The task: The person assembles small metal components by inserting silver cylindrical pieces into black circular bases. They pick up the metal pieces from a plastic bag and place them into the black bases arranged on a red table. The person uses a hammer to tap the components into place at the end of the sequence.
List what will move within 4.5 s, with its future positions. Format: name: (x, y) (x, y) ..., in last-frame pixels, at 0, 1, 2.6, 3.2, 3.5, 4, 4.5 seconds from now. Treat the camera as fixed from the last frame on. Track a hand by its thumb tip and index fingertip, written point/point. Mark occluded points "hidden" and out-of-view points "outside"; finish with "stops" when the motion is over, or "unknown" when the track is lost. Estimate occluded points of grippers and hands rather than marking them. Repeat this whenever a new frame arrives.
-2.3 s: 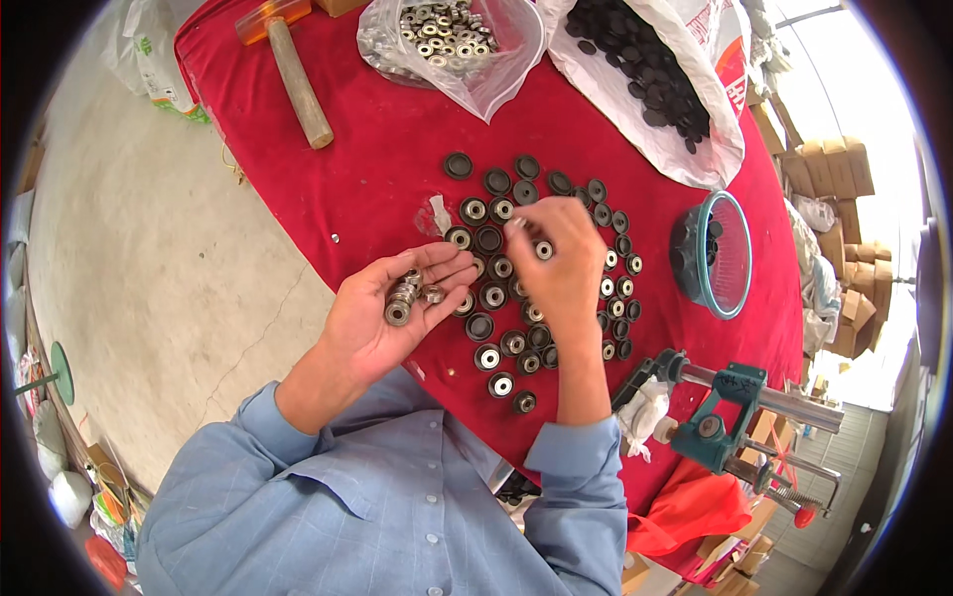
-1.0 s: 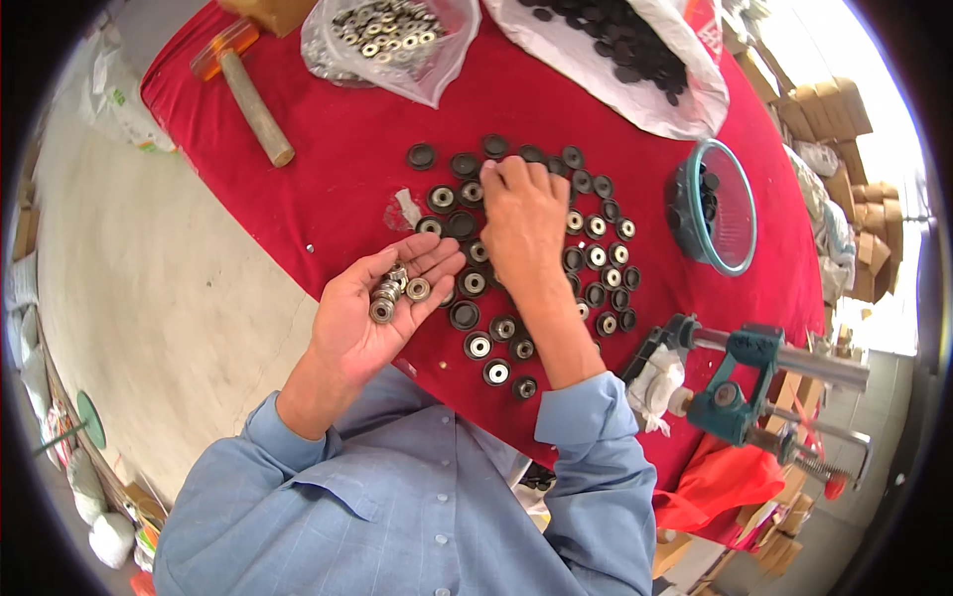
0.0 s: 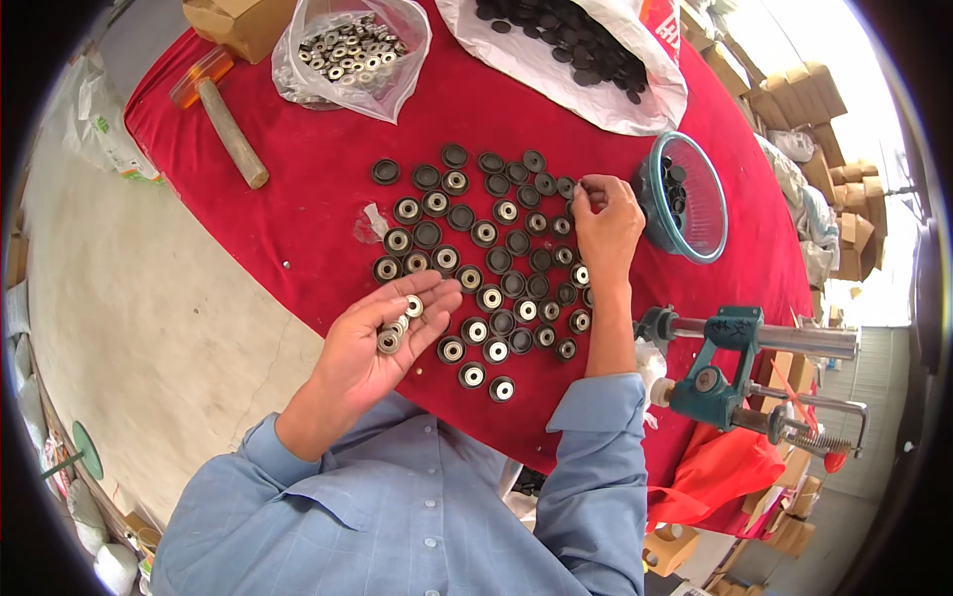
handful of silver metal pieces: (398, 326) (407, 325) (394, 318) (393, 317) (398, 315) (402, 329) (387, 299)
left hand: (402, 301)/(432, 275) (413, 301)/(447, 280) (400, 292)/(435, 270) (399, 291)/(435, 269) (399, 277)/(444, 262) (398, 272)/(446, 266) (384, 280)/(411, 266)
right hand: (580, 189)/(587, 183) (574, 200)/(566, 182) (545, 185)/(553, 179) (551, 215)/(543, 189) (550, 215)/(543, 186) (424, 324)/(406, 297) (540, 162)/(547, 152)

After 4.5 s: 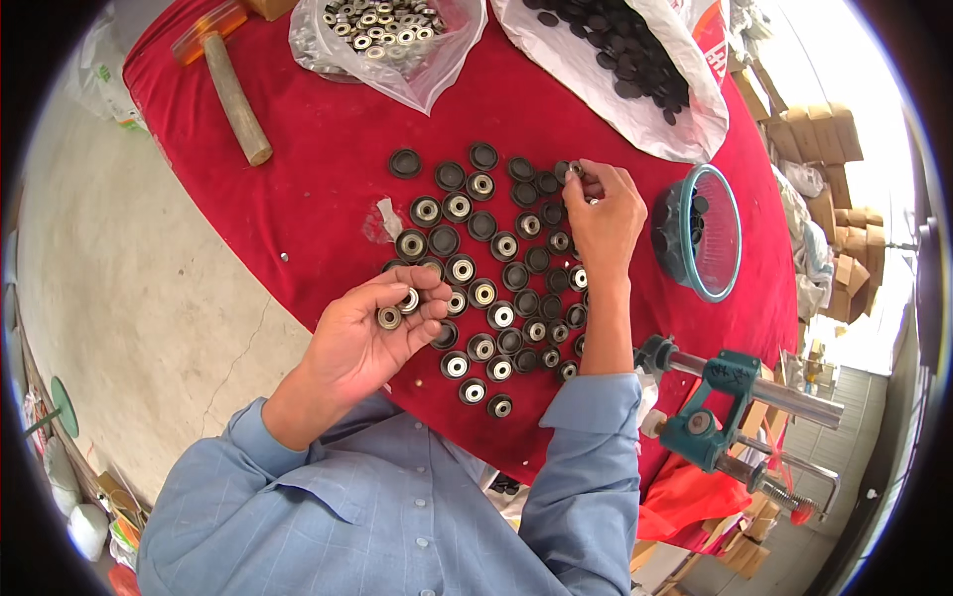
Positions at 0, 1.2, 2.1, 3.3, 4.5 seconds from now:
orange-headed mallet with wooden handle: (225, 82) (225, 82) (249, 230) (533, 458) (532, 413)
left hand: (395, 287)/(426, 275) outside (298, 311)/(270, 260) (447, 395)/(449, 368) (387, 322)/(391, 307)
right hand: (573, 176)/(581, 166) (604, 285)/(623, 241) (482, 431)/(507, 395) (519, 500)/(545, 460) (518, 455)/(543, 410)

